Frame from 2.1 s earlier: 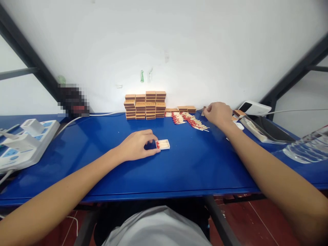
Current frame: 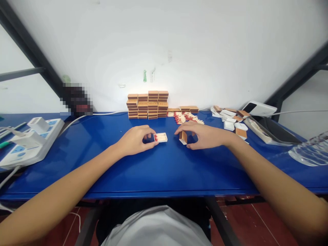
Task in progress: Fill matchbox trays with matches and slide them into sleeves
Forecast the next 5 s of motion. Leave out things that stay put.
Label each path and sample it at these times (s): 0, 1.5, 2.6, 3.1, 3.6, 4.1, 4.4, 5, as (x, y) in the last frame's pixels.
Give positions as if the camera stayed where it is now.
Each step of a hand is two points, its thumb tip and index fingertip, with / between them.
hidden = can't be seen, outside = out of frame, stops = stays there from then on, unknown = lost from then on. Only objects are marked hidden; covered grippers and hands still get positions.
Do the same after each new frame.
orange-brown matchbox sleeve: (183, 137) (176, 138) (176, 130) (170, 134) (165, 146) (156, 120) (144, 99) (142, 94)
left hand: (157, 143)/(156, 137) (160, 145)/(160, 139) (161, 140)/(161, 133) (166, 145)/(164, 133) (169, 157)/(159, 139) (153, 126)/(150, 123) (142, 104)/(138, 102) (146, 103)/(150, 103)
right hand: (186, 145)/(177, 136) (177, 145)/(176, 138) (170, 133)/(165, 125) (171, 126)/(162, 124) (164, 137)/(153, 135) (171, 126)/(167, 115) (169, 129)/(165, 122) (172, 128)/(166, 123)

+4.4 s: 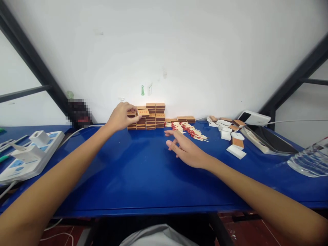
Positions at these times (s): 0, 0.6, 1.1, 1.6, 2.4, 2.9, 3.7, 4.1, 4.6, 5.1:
white matchbox tray: (236, 152) (236, 152) (236, 152) (235, 152) (157, 152) (157, 153) stops
red-tipped match: hidden hidden hidden hidden hidden hidden (179, 138) (161, 153) hidden hidden
left hand: (140, 116)/(137, 114) (144, 115)/(149, 115) (151, 136)/(150, 138) (150, 148)/(147, 149) (158, 158)/(158, 151) (155, 159)/(154, 152) stops
right hand: (167, 142)/(163, 133) (169, 141)/(164, 135) (194, 124)/(195, 126) (215, 132)/(220, 131) (172, 139)/(174, 142) (185, 135)/(187, 137) (183, 136)/(183, 139) (165, 151)/(167, 153) (184, 132)/(183, 134) (184, 133)/(184, 134)

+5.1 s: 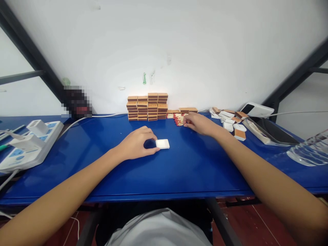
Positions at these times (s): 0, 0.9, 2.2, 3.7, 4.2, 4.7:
red-tipped match: hidden (181, 126) (163, 145) hidden hidden hidden
right hand: (185, 124)/(185, 125) (182, 126)/(183, 128) (163, 144)/(165, 146) (170, 132)/(171, 134) (169, 135)/(169, 137) (183, 124)/(184, 126)

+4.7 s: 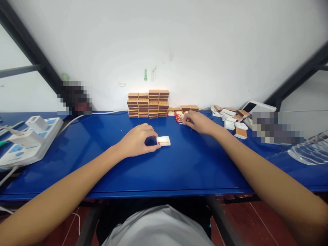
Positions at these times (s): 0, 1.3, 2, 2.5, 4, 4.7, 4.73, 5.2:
red-tipped match: hidden hidden (182, 123) (163, 140) hidden hidden hidden hidden
right hand: (184, 122)/(184, 124) (181, 123)/(181, 124) (184, 122)/(184, 124) (166, 138)/(167, 140) (182, 120)/(182, 122) (169, 130)/(171, 132) stops

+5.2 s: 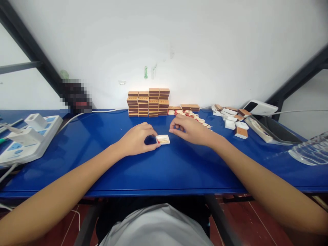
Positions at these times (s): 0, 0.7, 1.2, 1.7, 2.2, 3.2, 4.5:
red-tipped match: hidden hidden hidden (173, 127) (163, 138) hidden hidden
right hand: (170, 131)/(172, 132) (170, 130)/(171, 132) (185, 120)/(186, 121) (177, 126)/(178, 128) (167, 136)/(168, 138) (167, 136)/(167, 140) (169, 133)/(171, 135)

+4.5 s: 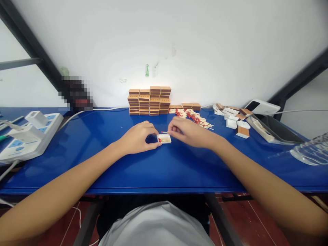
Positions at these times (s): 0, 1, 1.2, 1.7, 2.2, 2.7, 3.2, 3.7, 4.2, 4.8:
red-tipped match: hidden hidden hidden (182, 120) (163, 137) hidden hidden hidden hidden hidden
red-tipped match: hidden hidden hidden hidden hidden hidden hidden hidden (181, 121) (163, 136)
right hand: (170, 132)/(171, 134) (185, 119)/(185, 121) (184, 119)/(183, 119) (184, 119)/(184, 121) (166, 134)/(167, 136) (182, 122)/(179, 121) (184, 119)/(182, 120) (184, 120)/(184, 120) (184, 120)/(184, 121) (167, 133)/(167, 137)

